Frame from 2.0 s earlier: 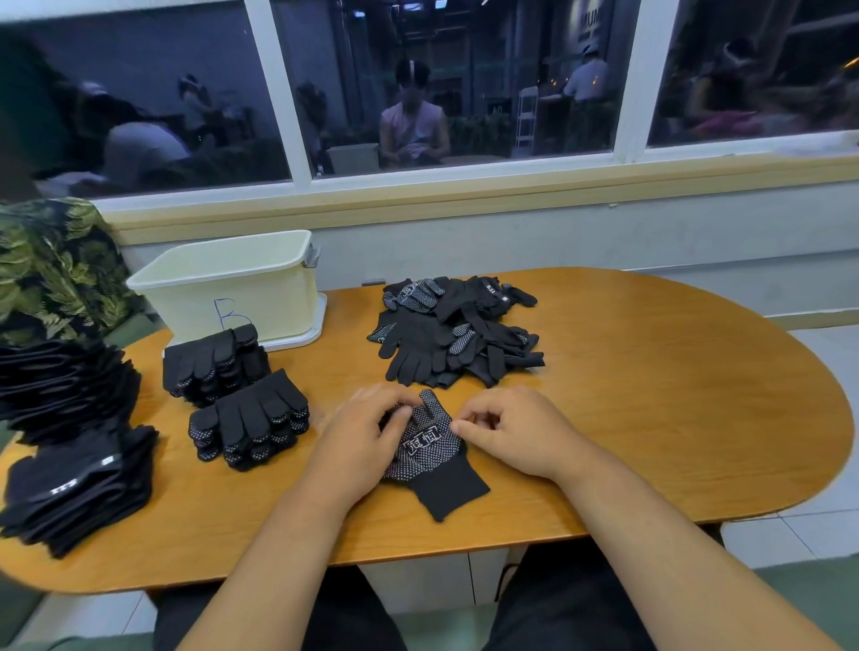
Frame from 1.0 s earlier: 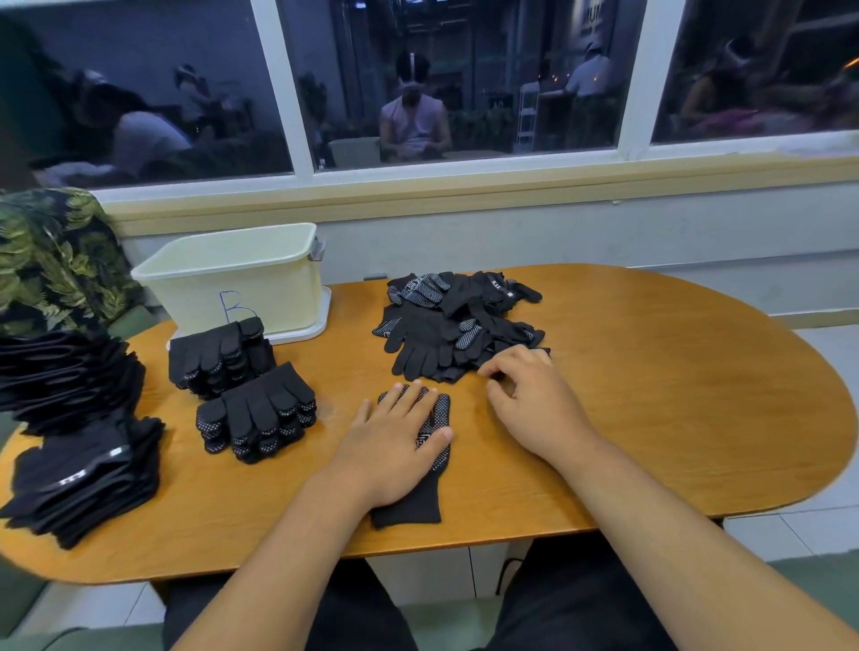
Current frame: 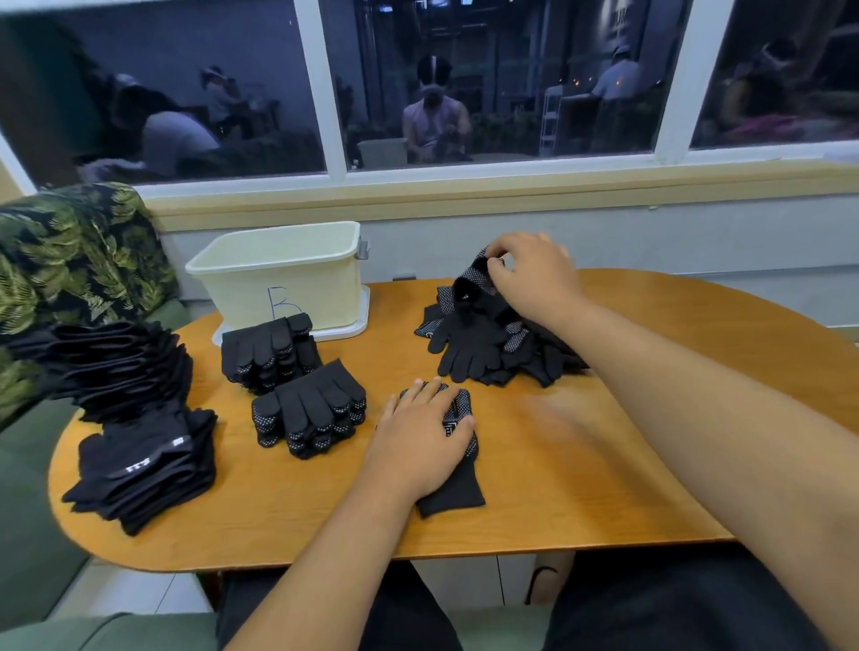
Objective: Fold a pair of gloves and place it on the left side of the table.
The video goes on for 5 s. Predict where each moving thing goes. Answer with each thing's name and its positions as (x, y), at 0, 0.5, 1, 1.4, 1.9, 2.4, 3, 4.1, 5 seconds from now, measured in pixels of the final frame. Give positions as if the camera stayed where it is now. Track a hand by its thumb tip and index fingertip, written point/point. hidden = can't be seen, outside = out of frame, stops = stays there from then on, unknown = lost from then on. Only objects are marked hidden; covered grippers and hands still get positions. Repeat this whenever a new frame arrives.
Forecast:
black dotted grip glove: (459, 450) (459, 451) (459, 447) (479, 454) (457, 456) (458, 458) (455, 499) (456, 476) (453, 499)
black dotted grip glove: (478, 282) (536, 378) (529, 380) (494, 305) (443, 314) (443, 330) (459, 438) (453, 416) (460, 435)
left hand: (469, 411)/(457, 378) (470, 411)/(460, 381) (450, 404)/(456, 402) (490, 447)/(488, 411) (436, 470)/(430, 449) (422, 460)/(411, 433) (423, 460)/(390, 406) (426, 458)/(385, 402) (403, 445)/(420, 422)
right hand: (497, 259)/(490, 259) (542, 345)/(568, 356) (498, 340)/(489, 321) (492, 254)/(487, 258) (448, 269)/(440, 269) (445, 290)/(442, 296) (482, 484)/(453, 461) (459, 433)/(438, 432) (465, 470)/(437, 451)

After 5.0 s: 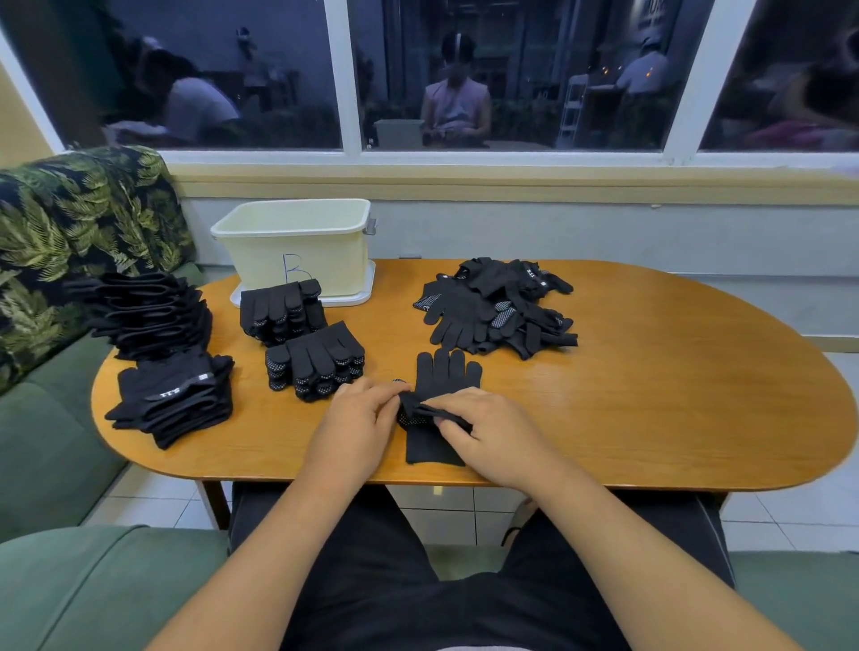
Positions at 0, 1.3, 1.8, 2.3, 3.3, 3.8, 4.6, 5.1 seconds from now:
black dotted grip glove: (432, 443) (432, 439) (441, 430) (441, 425) (442, 425) (442, 424) (452, 427) (455, 427)
black dotted grip glove: (442, 389) (430, 400) (441, 400) (441, 397) (441, 401) (440, 401) (451, 403) (457, 405)
left hand: (393, 395)/(409, 378) (419, 422)/(413, 385) (424, 452)/(425, 418) (419, 448)/(424, 445) (399, 373)/(393, 377) (391, 370)/(387, 375) (467, 416)/(453, 367) (453, 404)/(459, 365)
right hand: (443, 418)/(422, 402) (425, 421)/(427, 375) (464, 430)/(458, 425) (459, 439)/(456, 443) (468, 349)/(463, 350) (456, 346)/(454, 349) (466, 401)/(461, 389) (467, 410)/(460, 388)

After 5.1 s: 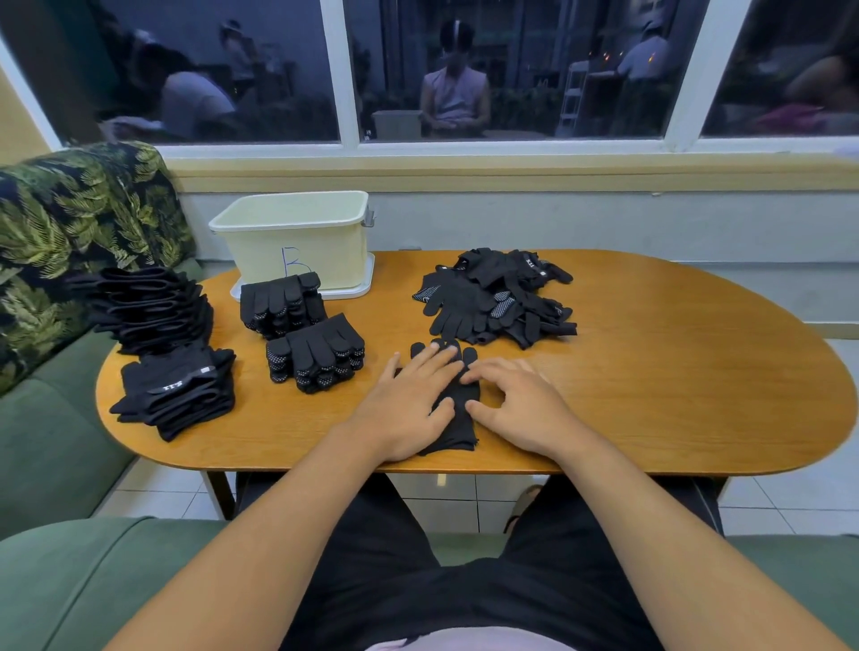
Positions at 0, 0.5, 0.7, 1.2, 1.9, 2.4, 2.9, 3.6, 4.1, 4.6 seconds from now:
black dotted grip glove: (455, 416) (449, 416) (443, 414) (440, 415) (445, 431) (439, 436) (437, 418) stops
black dotted grip glove: (456, 395) (451, 395) (442, 394) (439, 393) (441, 378) (437, 385) (436, 388) (447, 392) stops
left hand: (453, 394)/(458, 355) (433, 376)/(449, 351) (396, 390)/(416, 385) (402, 416)/(410, 395) (415, 402)/(424, 395) (406, 407)/(407, 406) (396, 382)/(402, 378) (437, 363)/(443, 344) (455, 339)/(452, 344) (438, 330)/(443, 329)
right hand: (466, 399)/(459, 378) (470, 398)/(461, 380) (478, 397)/(467, 392) (454, 441)/(451, 422) (461, 401)/(460, 403) (461, 421)/(455, 412) (449, 414)/(459, 424) (449, 424)/(462, 421) stops

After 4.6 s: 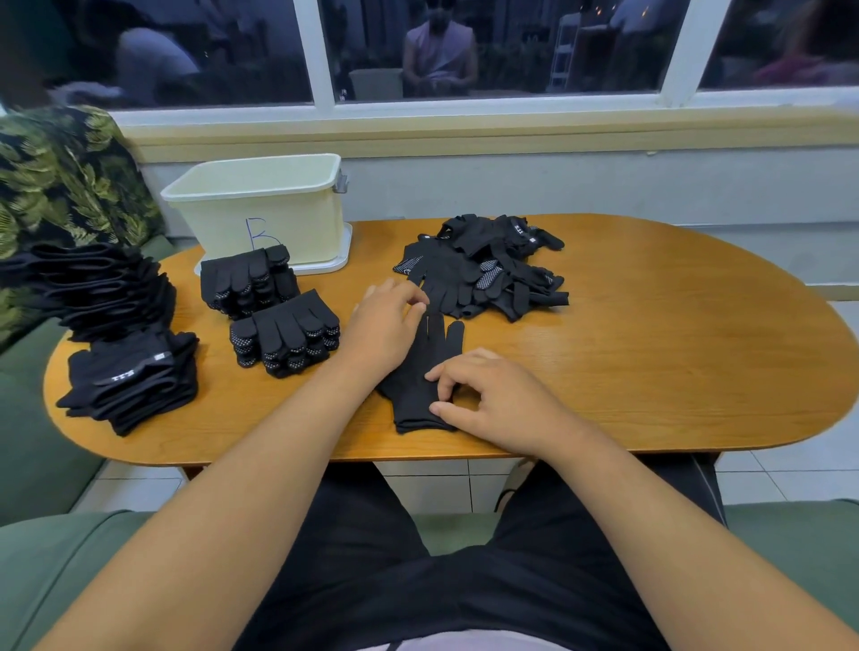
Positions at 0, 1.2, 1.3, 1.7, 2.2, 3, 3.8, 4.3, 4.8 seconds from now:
black dotted grip glove: (419, 397) (430, 379) (433, 376) (428, 353) (432, 347) (434, 354) (446, 357) (440, 361) (357, 329)
black dotted grip glove: (423, 373) (429, 363) (432, 364) (428, 347) (432, 343) (434, 350) (446, 359) (440, 364) (358, 333)
left hand: (420, 304)/(425, 303) (410, 401)/(418, 392) (410, 394)/(415, 396) (414, 345)/(414, 346) (418, 331)/(401, 328) (419, 347)/(419, 337) (412, 314)/(430, 324) (400, 337)/(419, 339) (321, 322)/(276, 281)
right hand: (433, 408)/(447, 403) (442, 403)/(441, 390) (434, 416)/(428, 372) (446, 346)/(440, 340) (447, 325)/(453, 339) (454, 339)/(430, 327) (459, 333)/(443, 327) (455, 338)/(440, 330) (382, 321)/(377, 304)

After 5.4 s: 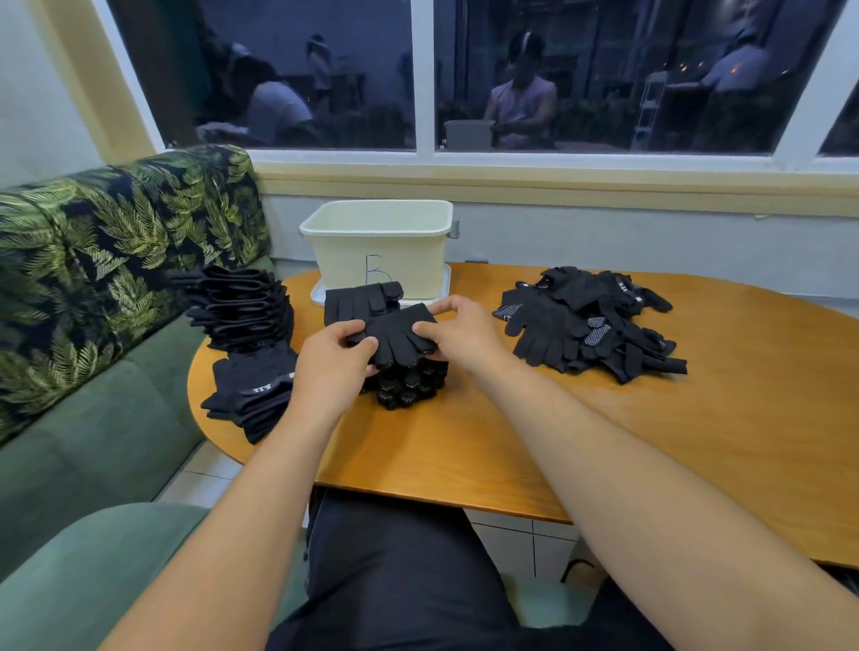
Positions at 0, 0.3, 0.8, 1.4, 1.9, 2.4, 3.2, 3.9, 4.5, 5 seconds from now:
black dotted grip glove: (395, 337) (400, 347) (425, 359) (398, 352) stops
black dotted grip glove: (395, 341) (400, 351) (425, 364) (398, 357) stops
black dotted grip glove: (544, 326) (544, 326) (544, 326) (544, 326) (544, 326) (544, 326) (552, 324) (586, 335) (562, 397) (577, 428)
left hand: (369, 336)/(359, 317) (378, 346)/(364, 323) (444, 351)/(434, 325) (533, 366)/(523, 341) (584, 359)/(564, 330) (556, 351)/(551, 338) (565, 355)/(552, 350) (569, 358)/(557, 309) (539, 347)/(534, 366) (547, 402)/(563, 398)
right hand: (416, 326)/(428, 315) (417, 330)/(431, 321) (503, 351)/(506, 344) (617, 363)/(607, 354) (605, 357)/(606, 337) (637, 348)/(636, 328) (594, 344)/(580, 336) (640, 298)/(628, 289) (614, 362)/(620, 342) (600, 407)/(582, 380)

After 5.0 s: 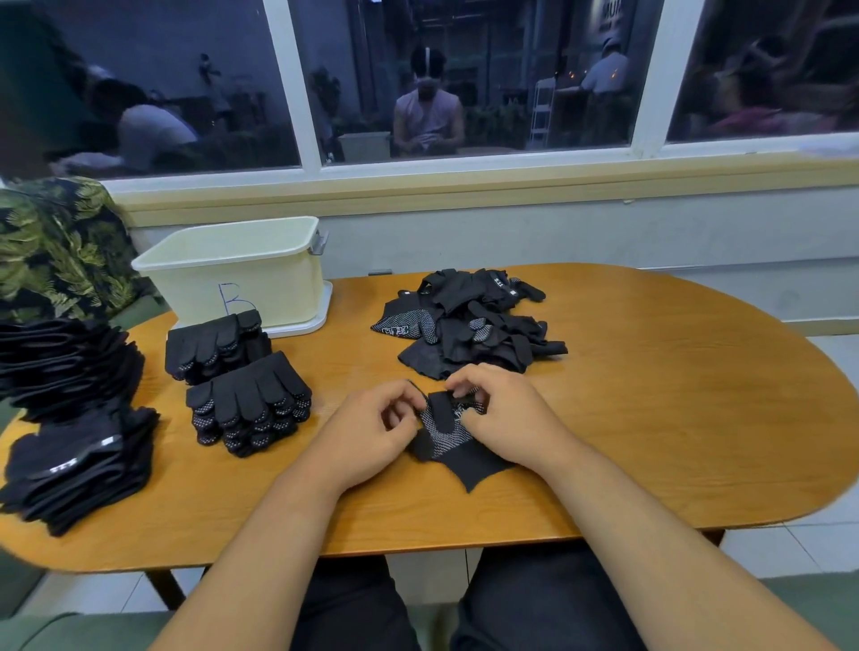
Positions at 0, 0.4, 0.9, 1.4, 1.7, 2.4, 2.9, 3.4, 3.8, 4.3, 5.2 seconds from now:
black dotted grip glove: (454, 438) (472, 448) (457, 447) (450, 442) (445, 436) (429, 447) (439, 447) (439, 434) (430, 427) stops
black dotted grip glove: hidden hidden hidden hidden hidden hidden (527, 340) (527, 340) (527, 340) (565, 337) (604, 285)
left hand: (411, 418)/(425, 411) (456, 477)/(440, 445) (408, 408)/(411, 418) (418, 409)/(422, 397) (421, 404)/(429, 383) (407, 442)/(424, 416) (459, 422)/(432, 374) (459, 413)/(442, 365) (471, 450)/(473, 393) (475, 451)/(477, 389) (470, 441)/(472, 395)
right hand: (467, 413)/(445, 387) (474, 393)/(453, 376) (451, 411)/(434, 398) (449, 415)/(438, 376) (447, 408)/(443, 376) (461, 403)/(452, 373) (450, 362)/(439, 348) (477, 335)/(475, 336) (491, 343)/(478, 330) (574, 355)/(570, 339) (602, 238)/(610, 211)

